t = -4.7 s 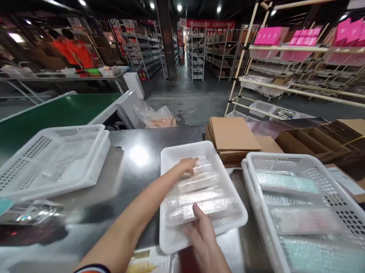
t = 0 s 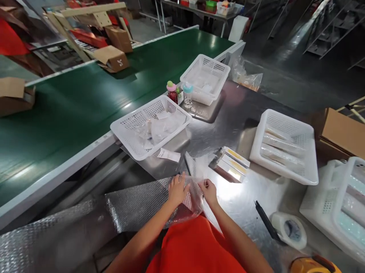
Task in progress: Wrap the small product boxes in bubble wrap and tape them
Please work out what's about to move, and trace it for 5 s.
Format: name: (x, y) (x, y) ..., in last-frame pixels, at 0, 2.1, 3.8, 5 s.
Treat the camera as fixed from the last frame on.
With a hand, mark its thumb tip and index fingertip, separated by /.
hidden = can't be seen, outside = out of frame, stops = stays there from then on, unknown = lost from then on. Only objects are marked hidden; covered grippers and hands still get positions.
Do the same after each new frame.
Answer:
long bubble wrap sheet: (145, 205) (172, 190) hidden (164, 184)
white and yellow product box: (229, 168) (229, 168) hidden (217, 177)
left hand: (187, 185)/(183, 174) (161, 177)/(159, 176) unknown

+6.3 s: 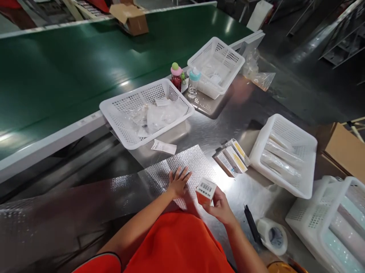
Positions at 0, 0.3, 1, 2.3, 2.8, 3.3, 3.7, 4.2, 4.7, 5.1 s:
white and yellow product box: (205, 192) (202, 188) (190, 171) (191, 167) stops
white paper slip: (164, 147) (164, 147) (164, 147) (172, 148) (188, 184) (197, 181) (198, 173) (181, 180) (183, 182) (181, 187)
left hand: (185, 189)/(191, 172) (185, 188)/(191, 173) (186, 188)/(185, 171) (170, 149)/(175, 147) (183, 173)/(192, 171) (155, 142)/(155, 147) (167, 149)/(169, 144) (180, 162)/(188, 156) (176, 173)/(186, 161) (171, 166)/(188, 166)
right hand: (201, 206)/(202, 183) (199, 198)/(199, 180) (194, 173)/(194, 166) (191, 171)/(196, 166) (190, 182)/(193, 168) (209, 184)/(205, 180) (203, 177)/(207, 177) (190, 183)/(191, 187) (203, 177)/(205, 175) (203, 176)/(201, 178)

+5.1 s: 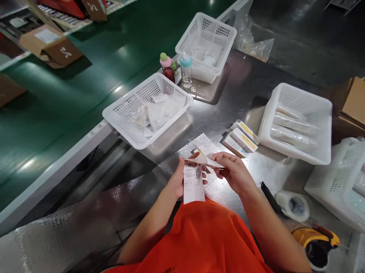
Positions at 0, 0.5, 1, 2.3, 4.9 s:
long bubble wrap sheet: (157, 178) (157, 178) (172, 169) (171, 172) (163, 182)
white and yellow product box: (204, 153) (204, 153) (204, 153) (213, 146) (208, 148)
white paper slip: (196, 173) (177, 151) (175, 136) stops
left hand: (183, 155)/(199, 153) (179, 142)/(178, 141) (204, 164)/(201, 163) (214, 157)/(213, 159) unknown
right hand: (215, 157)/(213, 160) (223, 163)/(222, 160) (221, 152)/(222, 150) (215, 158)/(217, 153) (215, 155)/(217, 154)

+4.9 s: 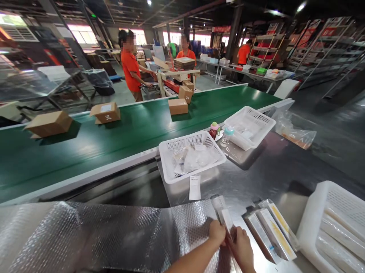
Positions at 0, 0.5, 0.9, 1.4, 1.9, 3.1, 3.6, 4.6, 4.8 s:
long bubble wrap sheet: (165, 235) (166, 234) (160, 232) (159, 233) (164, 226) (164, 226) (164, 223) (168, 223) (168, 223)
white and yellow product box: (225, 218) (222, 220) (217, 218) (228, 225) (233, 223) (235, 231) stops
black utility knife: outside outside outside outside outside (235, 254) (218, 209) outside outside

